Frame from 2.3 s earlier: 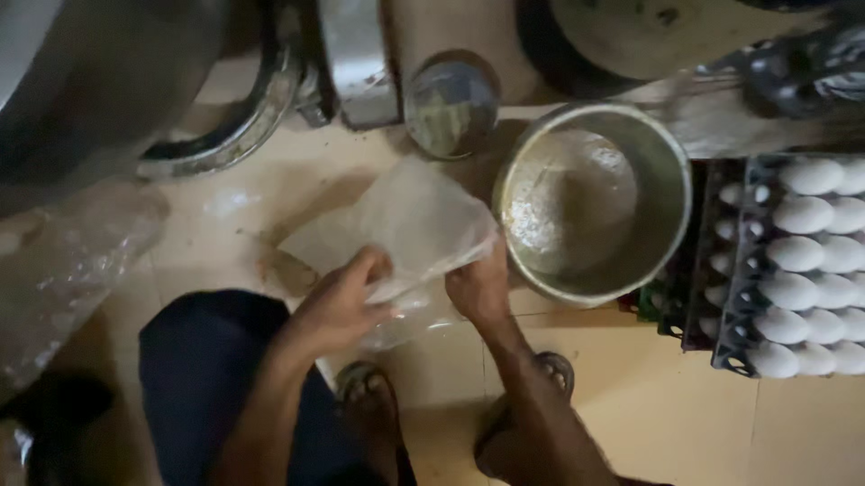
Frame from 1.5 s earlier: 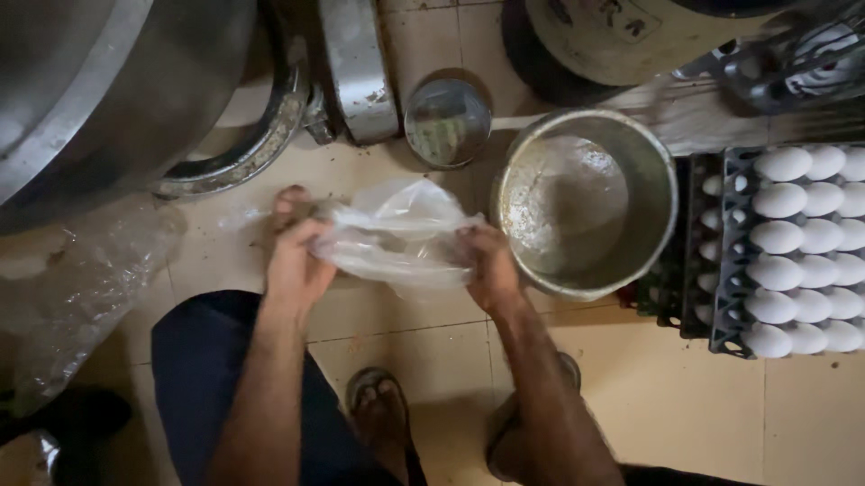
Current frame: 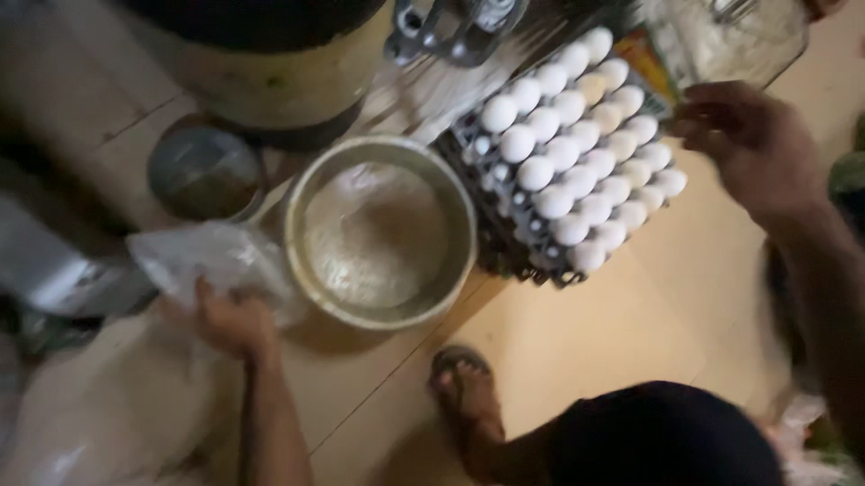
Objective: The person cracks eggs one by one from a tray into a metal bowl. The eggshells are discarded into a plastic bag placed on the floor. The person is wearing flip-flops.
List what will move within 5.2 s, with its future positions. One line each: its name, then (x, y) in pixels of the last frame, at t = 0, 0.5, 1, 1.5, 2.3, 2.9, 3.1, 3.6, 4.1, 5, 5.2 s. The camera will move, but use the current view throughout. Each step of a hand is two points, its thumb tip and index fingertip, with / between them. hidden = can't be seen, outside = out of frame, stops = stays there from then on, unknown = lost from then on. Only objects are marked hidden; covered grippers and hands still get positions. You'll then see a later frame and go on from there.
clear plastic bag: (216, 267) (218, 248) (230, 256) (208, 253) (197, 257) stops
white egg: (669, 181) (669, 181) (668, 193) (667, 206) (547, 256) (424, 247) (408, 244) (412, 236) (194, 252) (220, 254) (220, 254)
white egg: (649, 198) (649, 198) (649, 198) (649, 198) (649, 198) (649, 198) (649, 198) (649, 198) (649, 198) (663, 206) (623, 212)
left hand: (235, 288)/(199, 269) (259, 293)/(215, 280) (325, 274)/(278, 246) (306, 275)/(262, 246) (417, 220)/(417, 218) (431, 258)/(425, 222) (416, 260)/(400, 220) (409, 254)/(395, 220) (243, 286)/(197, 272) (369, 234)/(354, 211) (430, 237)/(421, 220)
right hand: (686, 128)/(688, 98) (671, 142)/(641, 149) (641, 139)/(620, 149) (670, 186)/(685, 182) (550, 274)/(540, 237) (422, 255)/(419, 224) (417, 260)/(407, 225) (419, 253)/(416, 223) (374, 285)/(353, 240) (666, 201)/(681, 171) (619, 229)/(632, 203)

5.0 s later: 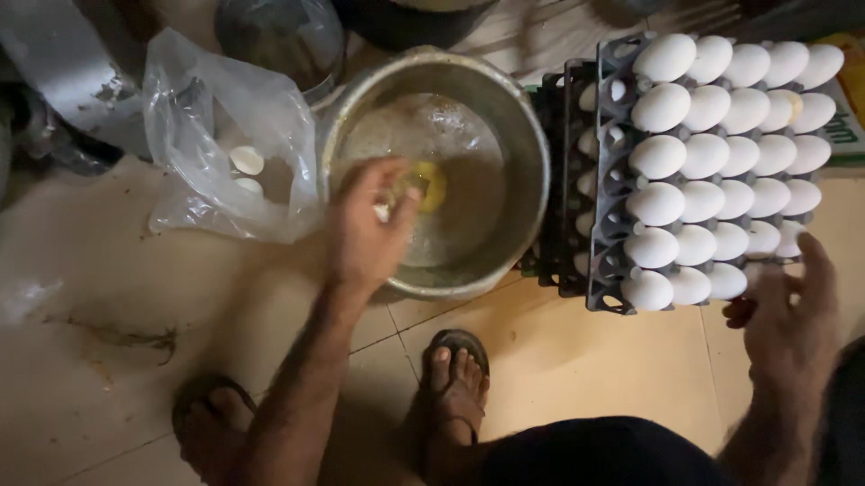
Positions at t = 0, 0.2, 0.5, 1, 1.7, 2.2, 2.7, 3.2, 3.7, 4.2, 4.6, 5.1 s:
white egg: (758, 277) (721, 269) (524, 292) (489, 243) (463, 224) (464, 220) (276, 163) hidden hidden hidden hidden hidden
white egg: (726, 281) (726, 281) (726, 281) (726, 281) (726, 281) (726, 281) (726, 281) (712, 280) (741, 277) (490, 247) (473, 228) (460, 229)
left hand: (413, 196)/(405, 165) (476, 224)/(470, 202) (481, 215)/(484, 225) (490, 257)/(499, 218) (469, 242)/(461, 196) (460, 236)/(454, 193) (314, 189)/(258, 146) (236, 196)/(199, 146) (313, 166)/(293, 136) (494, 254)/(500, 224) (476, 248)/(474, 205) (446, 255)/(456, 209)
right hand: (770, 273)/(799, 245) (712, 287)/(741, 262) (506, 307)/(518, 262) (480, 257)/(493, 218) (468, 241)/(473, 202) (475, 244)/(486, 208) (426, 271)/(418, 194) (703, 264)/(750, 254) (722, 274)/(735, 249) (487, 257)/(497, 222) (472, 240)/(478, 203) (491, 246)/(478, 211)

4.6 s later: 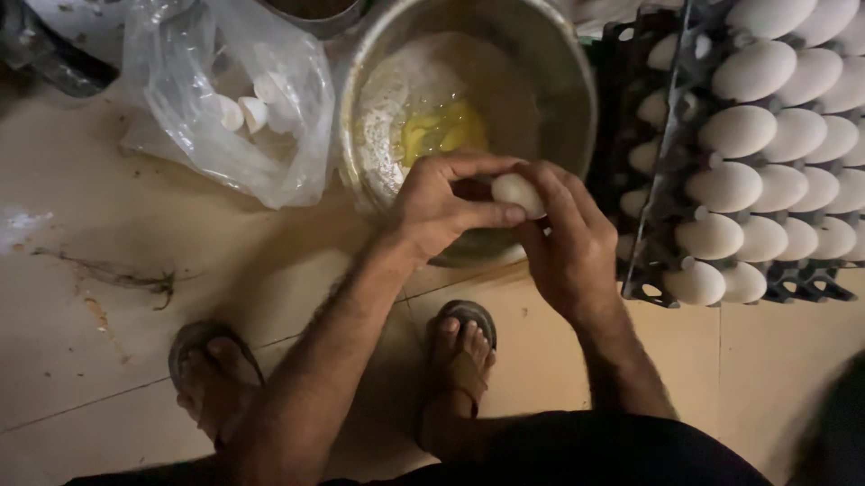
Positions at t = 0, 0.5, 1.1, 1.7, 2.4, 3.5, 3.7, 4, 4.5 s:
white egg: (519, 196) (506, 198) (520, 179) (228, 93) hidden hidden hidden hidden hidden
white egg: (742, 282) (742, 282) (742, 282) (742, 282) (756, 289) (521, 204) (517, 197) (539, 190) (339, 92)
left hand: (518, 219)/(519, 169) (485, 223)/(505, 172) (503, 187)/(512, 131) (259, 157)/(216, 101) (408, 135)/(396, 91) (524, 227)/(526, 173) (508, 217)/(514, 164) (515, 207)/(531, 150) (366, 143)/(287, 43)
right hand: (516, 209)/(530, 167) (540, 218)/(534, 178) (510, 209)/(553, 176) (541, 219)/(541, 182) (760, 283)/(794, 250) (524, 223)/(536, 178) (534, 225)/(544, 179) (533, 227)/(558, 181) (498, 239)/(515, 188)

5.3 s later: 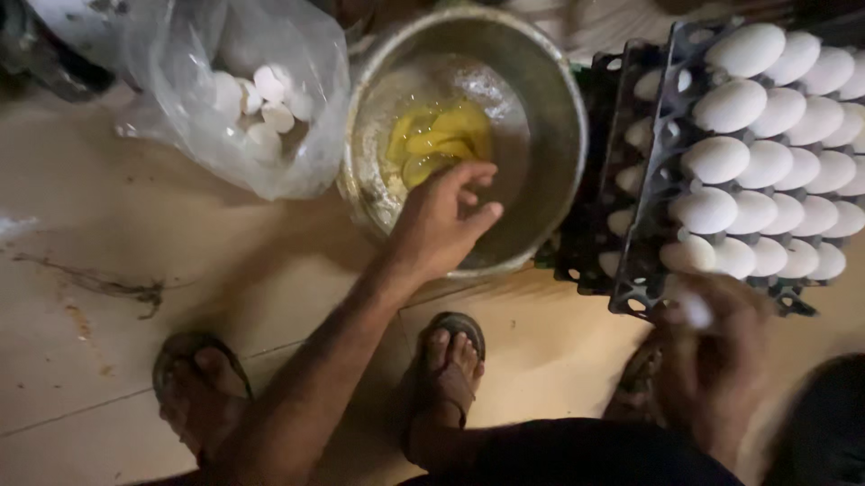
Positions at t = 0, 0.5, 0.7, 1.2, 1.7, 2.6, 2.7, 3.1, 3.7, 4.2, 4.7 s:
white egg: (691, 308) (537, 232) (527, 223) (533, 208) (523, 205) hidden hidden hidden hidden hidden hidden
white egg: (827, 261) (827, 261) (827, 261) (827, 261) (827, 261) (827, 261) (840, 265) (789, 246) (519, 236) (521, 215) (502, 212)
left hand: (494, 211)/(489, 173) (531, 249)/(539, 211) (528, 241)/(533, 194) (527, 219)/(546, 170) (510, 216)/(515, 162) (430, 175)/(426, 130) (452, 181)/(448, 140) (529, 204)/(528, 188) (526, 236)/(533, 218) (525, 234)/(527, 183) (507, 235)/(508, 179)
right hand: (673, 311)/(686, 288) (528, 247)/(549, 213) (523, 236)/(543, 200) (527, 240)/(541, 196) (522, 238)/(548, 207) (834, 258)/outside (842, 274)/outside (766, 230)/(817, 203) (512, 248)/(530, 212) (526, 227)/(536, 186) (530, 230)/(524, 191)

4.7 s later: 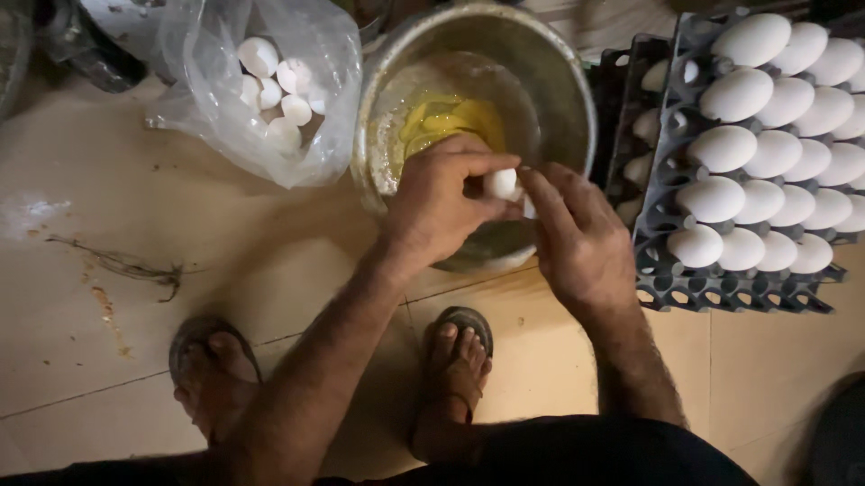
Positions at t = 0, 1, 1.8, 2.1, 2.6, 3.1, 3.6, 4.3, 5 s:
white egg: (510, 189) (326, 99) hidden hidden hidden hidden hidden hidden hidden
white egg: (811, 254) (811, 254) (844, 249) (563, 257) (541, 202) (532, 191) (540, 188) (483, 153) hidden
left hand: (514, 216)/(516, 161) (348, 151)/(300, 64) (507, 195)/(504, 144) (520, 186)/(520, 187) (534, 217)/(541, 174) (532, 211)/(533, 161) (525, 206)/(541, 154) (478, 160)/(454, 90) (486, 186)/(488, 135)
right hand: (537, 211)/(532, 169) (494, 224)/(495, 178) outside (548, 278)/(570, 233) (537, 215)/(554, 172) (534, 203)/(543, 159) (545, 223)/(562, 168) (506, 210)/(522, 167) (784, 253)/(830, 216)

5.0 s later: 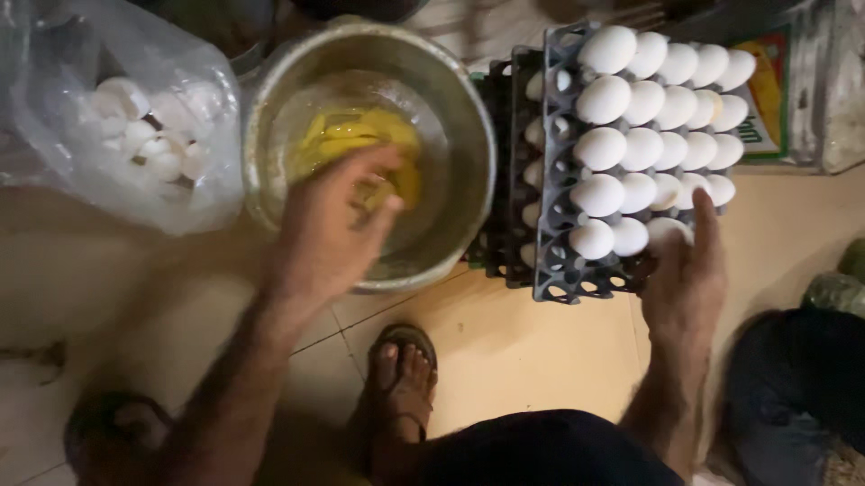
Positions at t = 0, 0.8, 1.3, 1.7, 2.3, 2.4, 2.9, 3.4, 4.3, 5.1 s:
white egg: (668, 236) (451, 231) (438, 208) (419, 201) (428, 205) (394, 185) (190, 76) (181, 113) (155, 145) (155, 145)
white egg: (629, 236) (629, 236) (629, 236) (629, 236) (629, 236) (629, 236) (629, 236) (663, 249) (446, 233) (418, 214)
left hand: (395, 200)/(391, 150) (456, 244)/(464, 203) (445, 228)/(450, 178) (420, 221)/(412, 167) (411, 205)/(397, 164) (375, 185)/(332, 147) (228, 161)/(143, 81) (166, 120)/(148, 100) (454, 245)/(460, 198) (411, 222)/(413, 175)
right hand: (670, 235)/(702, 199) (450, 242)/(463, 203) (439, 219)/(443, 174) (448, 223)/(445, 176) (430, 223)/(460, 192) (417, 230)/(438, 179) (637, 235)/(712, 208) (671, 238)/(704, 212) (449, 240)/(463, 198) (453, 235)/(456, 189)

